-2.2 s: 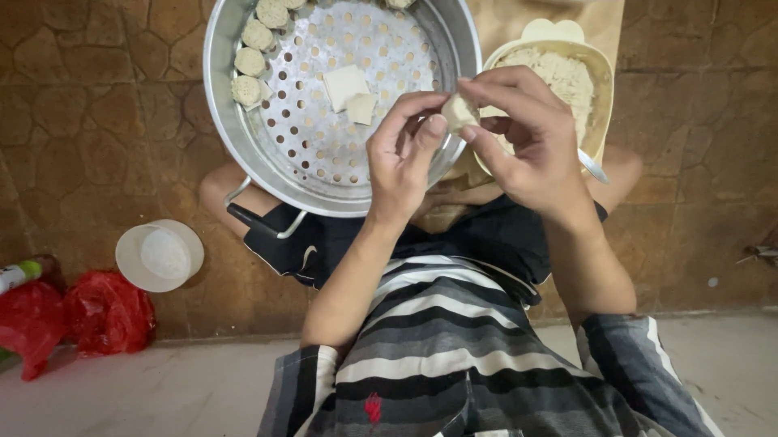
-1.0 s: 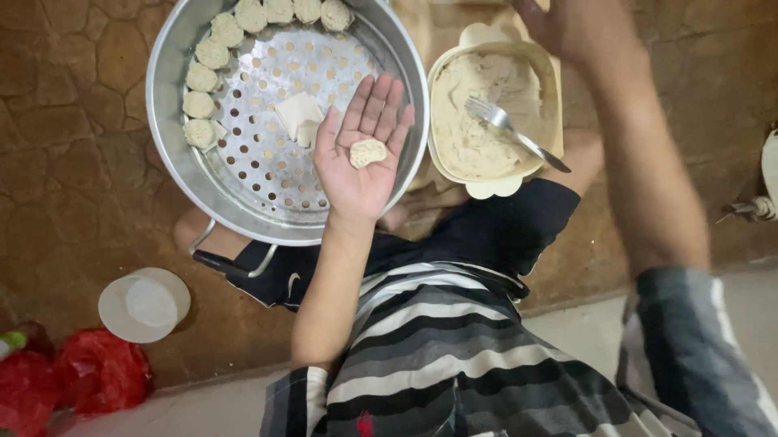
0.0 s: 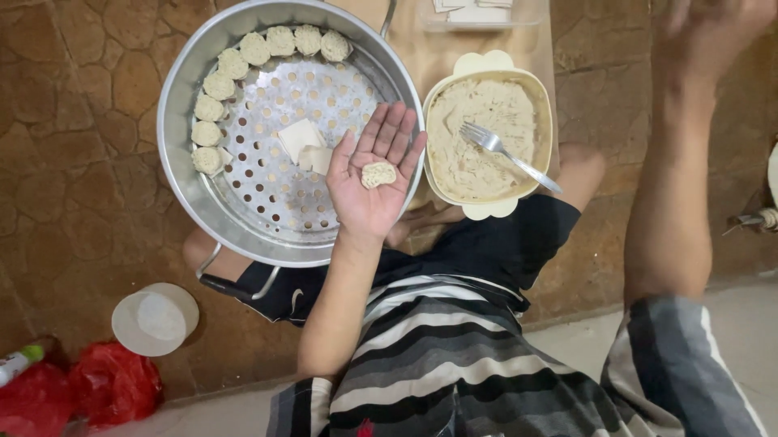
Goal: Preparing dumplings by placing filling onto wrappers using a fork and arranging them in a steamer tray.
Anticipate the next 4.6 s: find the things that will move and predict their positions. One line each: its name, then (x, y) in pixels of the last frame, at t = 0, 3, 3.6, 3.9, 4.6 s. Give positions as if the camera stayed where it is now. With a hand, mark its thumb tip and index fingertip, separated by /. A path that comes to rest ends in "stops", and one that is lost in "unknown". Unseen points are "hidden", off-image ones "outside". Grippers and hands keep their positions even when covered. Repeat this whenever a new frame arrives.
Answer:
lump of dumpling filling: (378, 175) (390, 189) (388, 209) (383, 203) (370, 181)
left hand: (350, 134)/(384, 107) (363, 147)/(398, 121) (364, 166)/(402, 145) (358, 160)/(393, 139) (343, 146)/(372, 117)

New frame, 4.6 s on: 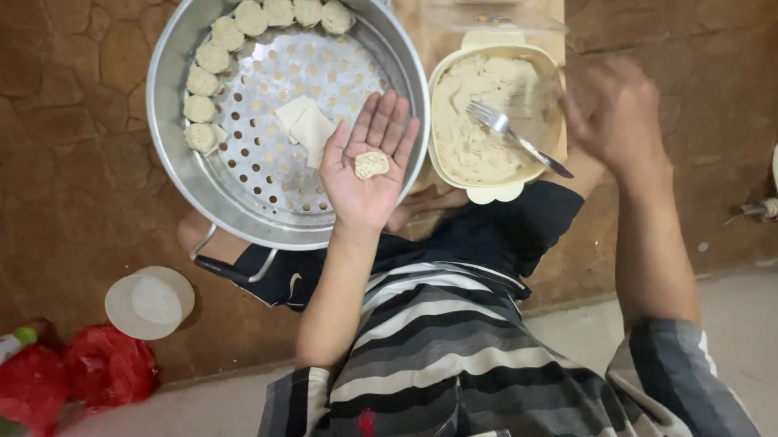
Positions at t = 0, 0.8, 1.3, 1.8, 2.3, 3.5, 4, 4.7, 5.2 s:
lump of dumpling filling: (371, 164) (385, 168) (385, 170) (380, 167) (339, 193) (314, 188) (342, 174) (375, 168) (409, 144)
clear plastic wrapper box: (477, 7) (477, 7) (477, 7) (476, 1) (459, 38) stops
left hand: (344, 126)/(376, 96) (359, 128)/(392, 102) (360, 130)/(395, 105) (356, 130)/(391, 104) (305, 154)/(333, 121) (278, 155)/(298, 120) (308, 143)/(342, 94) (354, 134)/(385, 91) (349, 136)/(384, 95)

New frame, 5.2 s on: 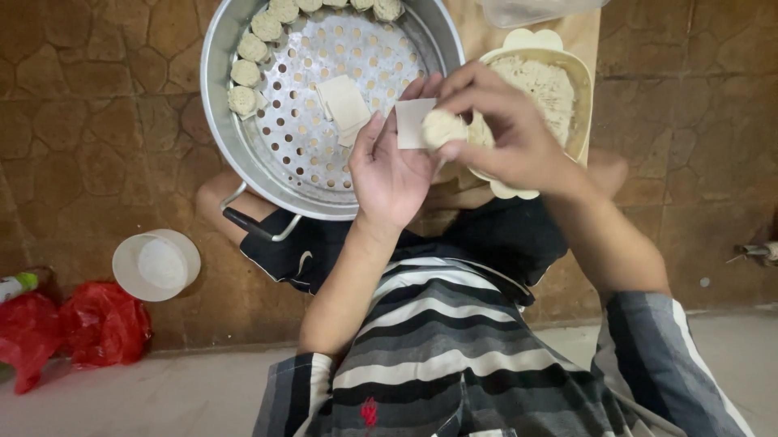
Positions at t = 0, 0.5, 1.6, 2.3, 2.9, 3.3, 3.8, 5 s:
lump of dumpling filling: (444, 129) (453, 107) (434, 116) (442, 119) (415, 149) (407, 149) (406, 157) (413, 157)
single square dumpling wrapper: (415, 124) (422, 121) (414, 131) (418, 129) (410, 142) (408, 148) (405, 153) (412, 153)
left hand: (380, 116)/(420, 78) (389, 113)/(428, 71) (410, 133)/(404, 79) (409, 137)/(398, 78) (396, 116)/(420, 70) (391, 121)/(414, 86) (395, 126)/(417, 88) (396, 135)/(414, 87)
right hand: (441, 157)/(435, 128) (459, 124)/(448, 106) (441, 132)/(435, 98) (452, 132)/(436, 102) (436, 159)/(416, 135) (429, 166)/(416, 129) (427, 155)/(419, 141) (419, 174)/(418, 141)

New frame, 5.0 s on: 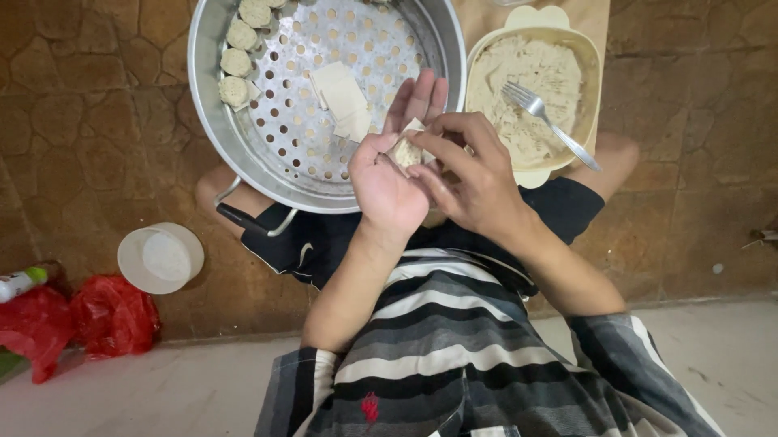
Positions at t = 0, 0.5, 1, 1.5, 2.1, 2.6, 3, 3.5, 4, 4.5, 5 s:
lump of dumpling filling: (408, 152) (416, 160) (405, 163) (409, 159) (404, 164) (391, 156) (400, 160) (393, 154) (391, 153) (395, 157) (389, 159)
single square dumpling wrapper: (407, 148) (411, 160) (401, 162) (407, 161) (403, 165) (390, 159) (398, 160) (393, 158) (391, 157) stops
metal fork: (548, 124) (548, 124) (548, 124) (548, 124) (548, 124) (548, 124) (548, 124) (543, 124) (530, 124) (446, 175) (440, 186)
left hand: (391, 130)/(408, 80) (398, 148)/(435, 85) (403, 135)/(432, 93) (402, 141)/(412, 99) (405, 141)/(412, 107) (393, 133)/(393, 93) (389, 113)/(410, 100) (384, 117)/(398, 94) (385, 123)/(393, 96) (393, 129)/(391, 102) (388, 132)/(381, 102)
right hand: (414, 169)/(413, 136) (430, 175)/(416, 144) (421, 174)/(405, 156) (405, 175)/(404, 141) (404, 179)/(404, 162) (412, 197)/(406, 168) (427, 195)/(417, 165) (578, 135)/(599, 105) (558, 150)/(556, 131) (497, 196)/(464, 179) (499, 201)/(461, 186)

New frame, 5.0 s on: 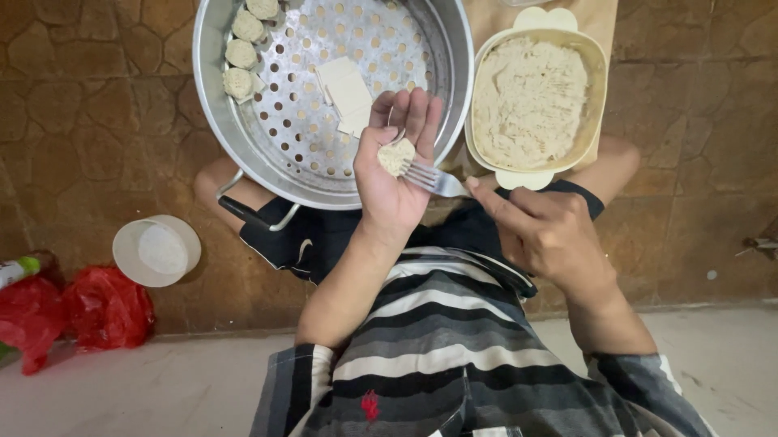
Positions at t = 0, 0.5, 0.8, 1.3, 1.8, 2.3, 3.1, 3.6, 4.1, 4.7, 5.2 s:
lump of dumpling filling: (395, 157) (411, 154) (409, 158) (409, 166) (404, 164) (404, 162) (410, 174) (416, 165) (408, 162) stops
single square dumpling wrapper: (395, 159) (407, 159) (406, 160) (407, 169) (403, 166) (404, 166) (408, 177) (413, 170) (408, 165) stops
metal fork: (447, 185) (465, 181) (453, 179) (449, 188) (454, 187) (446, 186) (449, 191) (463, 181) (468, 191) (462, 201) (460, 182)
left hand: (395, 129)/(390, 98) (402, 143)/(413, 85) (399, 114)/(434, 89) (409, 133)/(424, 100) (404, 129)/(416, 89) (410, 124)/(430, 93) (411, 136)/(423, 105) (408, 139)/(449, 88) (408, 131)/(418, 100) (399, 132)/(400, 104) (402, 132)/(401, 108)
right hand: (506, 202)/(468, 185) (527, 204)/(492, 178) (528, 206)/(491, 177) (504, 200)/(473, 186) (511, 200)/(483, 183) (516, 196)/(482, 182) (501, 202)/(473, 184) (535, 207)/(501, 179) (519, 209)/(489, 187) (517, 216)/(490, 198) (507, 206)/(482, 186)

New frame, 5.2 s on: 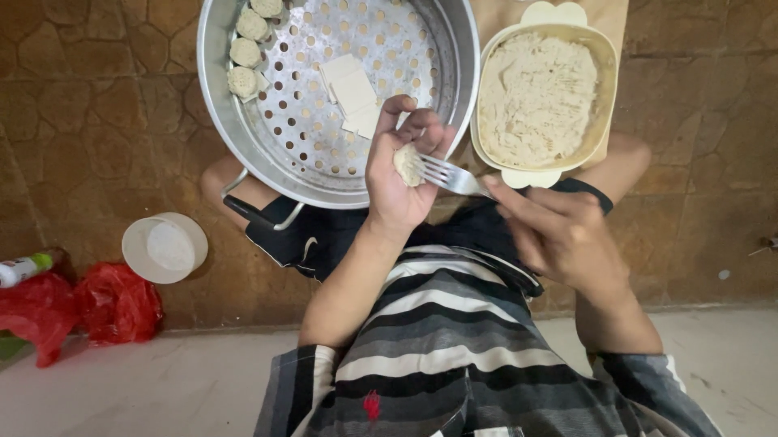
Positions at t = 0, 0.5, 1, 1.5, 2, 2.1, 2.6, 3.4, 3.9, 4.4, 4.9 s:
lump of dumpling filling: (408, 165) (406, 164) (411, 158) (409, 160) (413, 166) (419, 166) (420, 169) (420, 160) (420, 168) stops
single square dumpling wrapper: (407, 166) (406, 166) (411, 160) (409, 162) (413, 167) stops
left hand: (404, 130)/(404, 106) (403, 129)/(402, 103) (415, 125)/(430, 93) (411, 129)/(411, 96) (413, 131)/(412, 100) (419, 131)/(419, 101) (420, 132)/(423, 106) (427, 129)/(440, 94) (420, 134)/(423, 105) (425, 140)/(429, 113) (418, 137)/(420, 116)
right hand: (510, 205)/(485, 184) (517, 208)/(490, 188) (524, 198)/(488, 181) (513, 206)/(486, 184) (521, 208)/(495, 189) (518, 205)/(492, 187) (510, 198)/(481, 177) (526, 201)/(493, 181) (527, 204)/(496, 182) (512, 201)/(488, 182) (510, 206)/(485, 183)

